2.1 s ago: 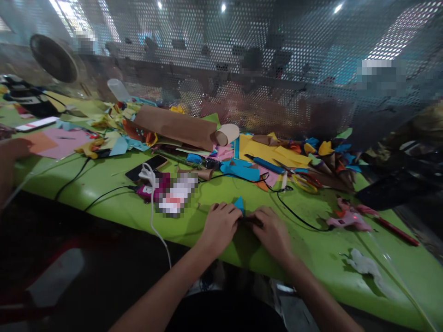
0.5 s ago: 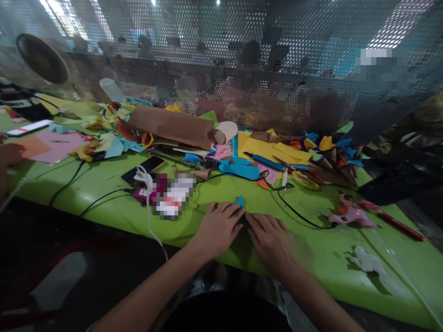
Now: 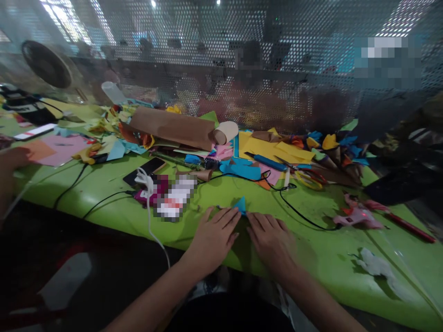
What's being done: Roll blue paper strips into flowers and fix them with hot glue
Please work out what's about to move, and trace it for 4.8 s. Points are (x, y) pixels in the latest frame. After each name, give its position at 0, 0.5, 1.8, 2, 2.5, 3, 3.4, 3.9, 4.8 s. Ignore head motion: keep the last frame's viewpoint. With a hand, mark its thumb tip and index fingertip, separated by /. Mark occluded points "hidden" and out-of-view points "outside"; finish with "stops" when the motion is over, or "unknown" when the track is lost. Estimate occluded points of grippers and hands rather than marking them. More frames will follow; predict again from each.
folded blue paper flower piece: (240, 206) (242, 203) hidden hidden hidden hidden hidden (243, 203) (245, 197)
left hand: (236, 231)/(242, 214) (239, 225)/(244, 209) (244, 205)/(248, 193) (242, 213)/(246, 198) (241, 213)/(246, 199) (238, 212)/(245, 198) (238, 213)/(244, 199) (238, 215)/(244, 200) (237, 202)/(242, 189)
right hand: (251, 225)/(248, 214) (251, 224)/(246, 210) (248, 210)/(248, 195) (246, 217)/(246, 202) (246, 217)/(245, 202) (245, 214)/(245, 200) (243, 216)/(245, 201) (241, 219)/(244, 202) (249, 206)/(248, 193)

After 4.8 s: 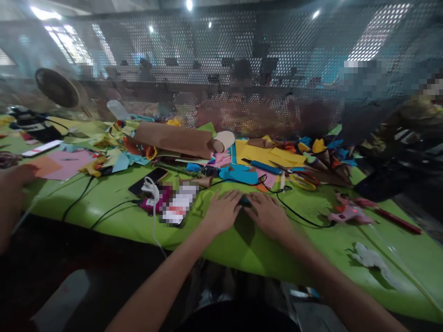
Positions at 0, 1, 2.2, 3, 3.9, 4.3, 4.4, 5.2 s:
folded blue paper flower piece: (244, 201) (226, 172) (207, 168) (229, 167) (247, 169) (245, 172) stops
left hand: (237, 206)/(241, 194) (233, 184)/(240, 182) (210, 168)/(208, 164) (229, 166)/(227, 163) (250, 170)/(245, 168) (251, 167)/(249, 166) (248, 164)/(246, 166) (242, 164)/(242, 165)
right hand: (248, 209)/(247, 198) (264, 204)/(259, 204) (229, 172)/(226, 167) (240, 167)/(239, 167) (256, 166)/(254, 167) (253, 172)/(249, 169) (252, 168)/(252, 167) (253, 171)/(254, 173)

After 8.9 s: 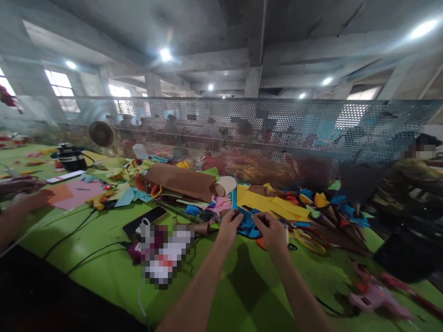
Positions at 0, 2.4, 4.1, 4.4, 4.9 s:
folded blue paper flower piece: (243, 219) (235, 216) (255, 227) (250, 223) (247, 222)
left hand: (247, 213)/(242, 218) (240, 209)/(238, 216) (261, 227)/(258, 227) (252, 222)/(251, 225) (252, 220)/(248, 225)
right hand: (253, 216)/(254, 220) (271, 266)/(260, 299) (265, 228)/(265, 237) (358, 271)/(360, 286) (360, 289)/(371, 301)

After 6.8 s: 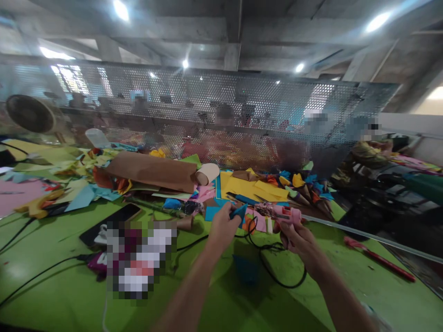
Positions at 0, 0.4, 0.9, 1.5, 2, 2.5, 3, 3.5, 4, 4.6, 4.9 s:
pink hot glue gun: (285, 218) (285, 217) (285, 216) (286, 217) (283, 217) (282, 218) (281, 219) (280, 220) (278, 221) stops
left hand: (237, 217)/(238, 217) (237, 217)/(238, 218) (238, 216)/(238, 218) (238, 218)/(238, 218) (236, 215)/(237, 216) (236, 215)/(237, 216) (234, 215)/(235, 215) (234, 213)/(235, 214) (233, 210)/(234, 213) (231, 209)/(232, 211) (229, 208)/(231, 211)
right hand: (279, 222)/(279, 238) (278, 222)/(274, 231) (278, 222)/(276, 233) (278, 221)/(276, 233) (274, 223)/(274, 234) (274, 224)/(274, 235) (272, 225)/(274, 238) (271, 225)/(273, 237) (270, 228)/(273, 240) stops

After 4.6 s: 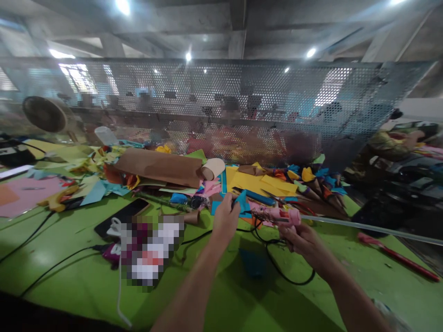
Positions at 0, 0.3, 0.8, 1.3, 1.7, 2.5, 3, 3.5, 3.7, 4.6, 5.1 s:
folded blue paper petal: (253, 263) (253, 263) (253, 263) (253, 263) (253, 263) (253, 263) (253, 263) (253, 263) (253, 263) (251, 264) (251, 220)
pink hot glue gun: (285, 218) (285, 218) (286, 217) (288, 216) (296, 213) (285, 219) (285, 218) (357, 234) (353, 244) (346, 262) (346, 262)
right hand: (277, 225)/(281, 237) (277, 225)/(282, 238) (278, 224)/(283, 238) (279, 223)/(283, 235) (284, 218)/(286, 231) (277, 226)/(280, 237) (277, 226)/(279, 236) (337, 225)/(329, 236) (338, 234)/(331, 244) (262, 269)/(256, 259) (257, 214)/(258, 210)

